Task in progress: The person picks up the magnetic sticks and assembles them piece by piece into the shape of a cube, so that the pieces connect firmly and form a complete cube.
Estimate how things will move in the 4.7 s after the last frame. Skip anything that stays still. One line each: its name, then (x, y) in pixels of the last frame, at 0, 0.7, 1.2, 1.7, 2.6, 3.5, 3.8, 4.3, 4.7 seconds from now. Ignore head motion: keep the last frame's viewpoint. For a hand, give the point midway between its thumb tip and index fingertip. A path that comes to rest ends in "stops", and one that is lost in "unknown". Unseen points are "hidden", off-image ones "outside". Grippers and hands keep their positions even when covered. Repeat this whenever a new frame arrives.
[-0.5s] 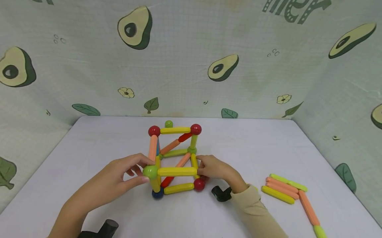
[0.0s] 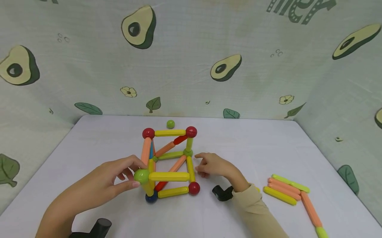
green magnetic ball: (171, 124) (171, 124) (171, 124) (170, 128) (168, 139) (186, 130) (192, 126) (213, 138) (207, 167)
right hand: (196, 165) (187, 124) (175, 124) (174, 127) (169, 139) (181, 136) (194, 130) (214, 140) (210, 168)

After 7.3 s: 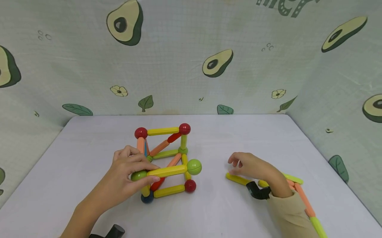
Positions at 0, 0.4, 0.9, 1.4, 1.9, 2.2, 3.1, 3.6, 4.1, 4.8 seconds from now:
magnetic stick cube frame: (165, 163) (165, 162) (165, 163) (165, 163) (164, 162) (164, 163) (168, 161) (196, 153) (203, 147) (204, 148)
green magnetic ball: (194, 167) (194, 167) (194, 166) (194, 167) (192, 165) (193, 166) (196, 165) (223, 158) (231, 150) (232, 150)
yellow magnetic stick: (239, 179) (236, 178) (217, 167) (192, 179) (190, 179) (191, 178) (193, 177) (218, 170) (225, 162) (227, 162)
left hand: (158, 178) (158, 179) (158, 178) (157, 178) (158, 177) (157, 178) (152, 180) (180, 165) (191, 158) (191, 157)
right hand: (231, 171) (236, 182) (218, 169) (195, 175) (191, 178) (189, 182) (188, 184) (212, 177) (226, 168) (276, 170)

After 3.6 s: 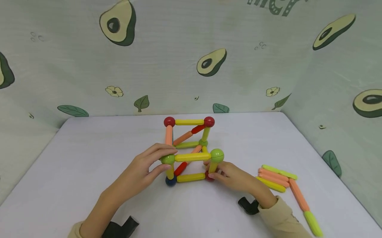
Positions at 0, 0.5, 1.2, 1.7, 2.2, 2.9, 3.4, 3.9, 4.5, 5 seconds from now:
magnetic stick cube frame: (190, 151) (198, 146) stops
green magnetic ball: (217, 155) (225, 147) stops
yellow magnetic stick: (213, 167) (221, 159) stops
short lime green stick: (271, 169) (271, 169) (271, 169) (271, 165) (272, 164) (267, 159) (237, 170) (208, 169) (195, 160) (193, 158)
left hand: (174, 163) (186, 156) stops
right hand: (207, 174) (221, 165) (271, 166) (277, 169) (277, 169) (271, 165) (239, 176) (209, 175) (195, 165) (194, 163)

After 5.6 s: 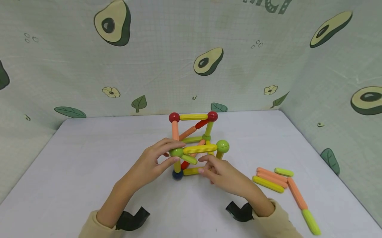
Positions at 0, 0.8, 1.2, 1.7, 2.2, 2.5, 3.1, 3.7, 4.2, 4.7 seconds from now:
orange magnetic stick: (272, 174) (272, 174) (272, 174) (272, 174) (271, 174) (270, 172) (251, 169) (213, 177) (202, 168) (201, 164)
right hand: (200, 169) (260, 164) (267, 172) (271, 174) (270, 175) (270, 174) (248, 171) (210, 178) (202, 171) (200, 168)

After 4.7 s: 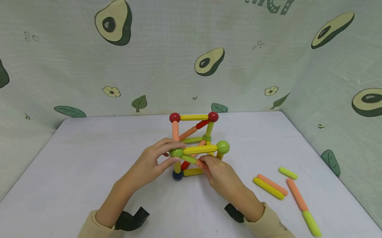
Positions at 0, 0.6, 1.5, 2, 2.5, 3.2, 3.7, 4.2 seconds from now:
magnetic stick cube frame: (196, 146) (196, 146) (195, 146) (195, 147) (190, 148) (181, 150) stops
green magnetic ball: (223, 147) (222, 146) (222, 147) (221, 148) (207, 158) (174, 162) (167, 161) (167, 161)
yellow magnetic stick: (220, 157) (220, 156) (218, 160) (217, 161) (204, 172) (174, 176) (169, 175) (169, 175)
short lime green stick: (189, 159) (189, 158) (188, 158) (187, 159) (175, 154) hidden hidden hidden
orange magnetic stick: (202, 165) (201, 163) (204, 164) (204, 165) (190, 168) (166, 167) (162, 168) (164, 173)
left hand: (182, 156) (182, 156) (182, 156) (176, 156) (164, 146) (150, 132) (148, 131) (161, 151)
right hand: (201, 168) (200, 166) (222, 170) (218, 173) (204, 184) (177, 191) (173, 191) (187, 190)

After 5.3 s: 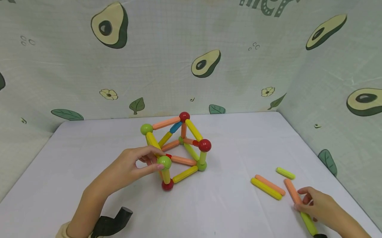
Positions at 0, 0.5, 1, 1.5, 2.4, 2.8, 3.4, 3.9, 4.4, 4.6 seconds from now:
orange magnetic stick: (294, 193) (292, 193) (291, 185) (253, 175) (190, 167) stops
right hand: (301, 204) (304, 208) (302, 197) (257, 183) (191, 172) (193, 170) (191, 168) (201, 167) (249, 156) (267, 161)

